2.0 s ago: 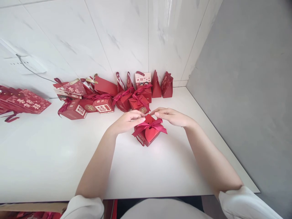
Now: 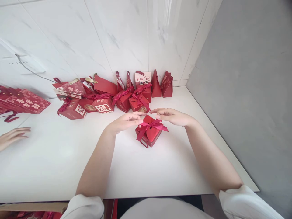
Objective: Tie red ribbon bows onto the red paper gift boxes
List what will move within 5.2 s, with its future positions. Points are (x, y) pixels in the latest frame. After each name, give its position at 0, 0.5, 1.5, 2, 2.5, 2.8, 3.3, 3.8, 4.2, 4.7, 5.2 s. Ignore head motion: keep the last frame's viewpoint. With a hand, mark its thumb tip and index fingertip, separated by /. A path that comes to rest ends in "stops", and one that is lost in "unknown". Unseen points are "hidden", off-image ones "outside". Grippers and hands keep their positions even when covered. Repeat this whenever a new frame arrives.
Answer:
red gift box with ribbon bow and rope handles: (149, 131) (147, 129) (146, 129) (146, 129) (146, 129) (146, 129) (146, 131) (135, 127) (132, 125) (135, 118) (140, 126)
red gift box with square white label: (104, 104) (104, 104) (102, 103) (69, 116) (43, 126) (39, 124) stops
left hand: (144, 121)/(141, 128) (143, 120)/(145, 118) (111, 103)/(105, 95) (81, 112)/(68, 108) (75, 112)/(53, 107) (113, 98)/(108, 93) (146, 142)/(153, 117) (140, 132)/(139, 113) (126, 134)/(128, 108) (129, 127)/(134, 102) (137, 134)/(143, 111)
right hand: (155, 117)/(151, 121) (155, 116)/(150, 118) (157, 113)/(153, 109) (157, 112)/(155, 114) (156, 111)/(155, 114) (156, 111)/(155, 114) (156, 112)/(155, 114) stops

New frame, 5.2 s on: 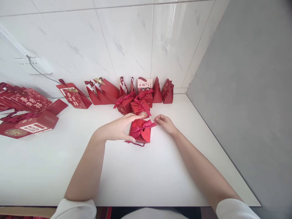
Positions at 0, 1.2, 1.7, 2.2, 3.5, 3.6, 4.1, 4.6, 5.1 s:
red gift box with ribbon bow and rope handles: (141, 131) (156, 130) (154, 125) (147, 122) (150, 125) (150, 125) (150, 123) (154, 121) (152, 125)
left hand: (137, 138)/(144, 116) (146, 127)/(147, 123) (142, 127)/(148, 119) (136, 123)/(142, 117) (140, 126)/(144, 119) (141, 127)/(144, 119) (141, 125)/(145, 119) (147, 132)/(143, 116) (143, 127)/(146, 119)
right hand: (156, 118)/(155, 121) (167, 131)/(159, 118) (161, 129)/(157, 118) (159, 131)/(158, 116) (160, 132)/(163, 116) (160, 131)/(163, 116) (160, 131)/(163, 115) (154, 135)/(171, 113) (163, 128)/(166, 115)

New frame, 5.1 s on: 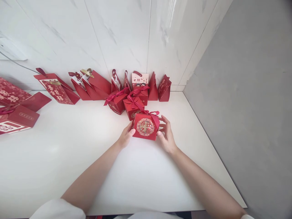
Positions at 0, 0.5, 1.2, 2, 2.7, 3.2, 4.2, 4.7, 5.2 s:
red gift box with ribbon bow and rope handles: (146, 126) (147, 125) (147, 125) (150, 122) (146, 126) (142, 127) (137, 125) (128, 122) (141, 130)
left hand: (135, 129)/(140, 119) (135, 128)/(139, 119) (135, 130)/(132, 114) (143, 144)/(131, 119) (141, 131)/(132, 115) (134, 124)/(136, 115) (122, 120)/(131, 117) (118, 118)/(131, 115) (127, 121)/(139, 121)
right hand: (157, 131)/(161, 116) (156, 131)/(152, 117) (155, 133)/(158, 115) (150, 139)/(168, 116) (146, 140)/(157, 118) (156, 130)/(158, 118) (157, 129)/(155, 118) (154, 132)/(153, 119) (146, 147)/(151, 126)

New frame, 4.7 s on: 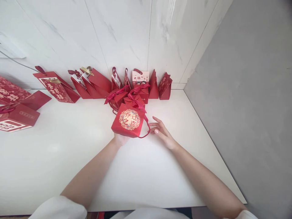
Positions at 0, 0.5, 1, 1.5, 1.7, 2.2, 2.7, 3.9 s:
red gift box with ribbon bow and rope handles: (129, 120) (142, 128) (150, 123) (149, 121) (149, 121) (151, 121) (151, 123) (143, 137)
left hand: (119, 116)/(131, 114) (128, 119)/(139, 119) (142, 130)/(145, 124) (141, 124)/(143, 124) (142, 125)/(143, 124) (147, 138)/(140, 116) (137, 129)/(142, 121) (149, 146)/(146, 118)
right hand: (155, 130)/(153, 117) (147, 145)/(153, 124) (157, 128)/(158, 118) (162, 124)/(156, 118) (162, 124)/(157, 119) (163, 126)/(158, 116) (163, 127)/(155, 117) (171, 121)/(157, 128)

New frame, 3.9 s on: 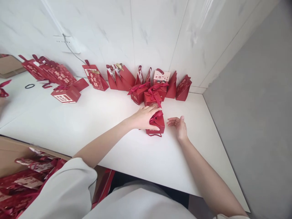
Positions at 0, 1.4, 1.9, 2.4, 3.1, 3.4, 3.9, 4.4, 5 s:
red gift box with ribbon bow and gold emblem: (152, 99) (152, 99) (152, 99) (152, 99) (153, 100) (158, 114) (155, 115) (160, 119) (153, 121)
right hand: (183, 115)/(169, 120) (175, 123)/(170, 126) (173, 123)/(169, 126) (170, 121)/(166, 124) (167, 119)/(163, 122) (173, 116)/(168, 118) (164, 122)/(163, 117) (161, 127)/(169, 109) (173, 120)/(169, 119)

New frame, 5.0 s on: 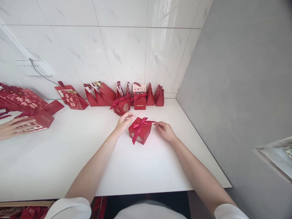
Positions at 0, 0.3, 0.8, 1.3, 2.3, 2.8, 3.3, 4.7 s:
left hand: (134, 117)/(134, 118) (137, 126)/(138, 123) (138, 132)/(143, 124) (138, 131)/(143, 126) (138, 129)/(143, 127) (138, 129)/(143, 127) (135, 124)/(135, 125) (137, 126)/(129, 131)
right hand: (158, 126)/(154, 125) (156, 129)/(153, 125) (141, 141)/(134, 139) (141, 140)/(136, 140) (139, 140)/(136, 142) (139, 142)/(137, 143) (147, 111)/(147, 115) (143, 122)/(146, 126)

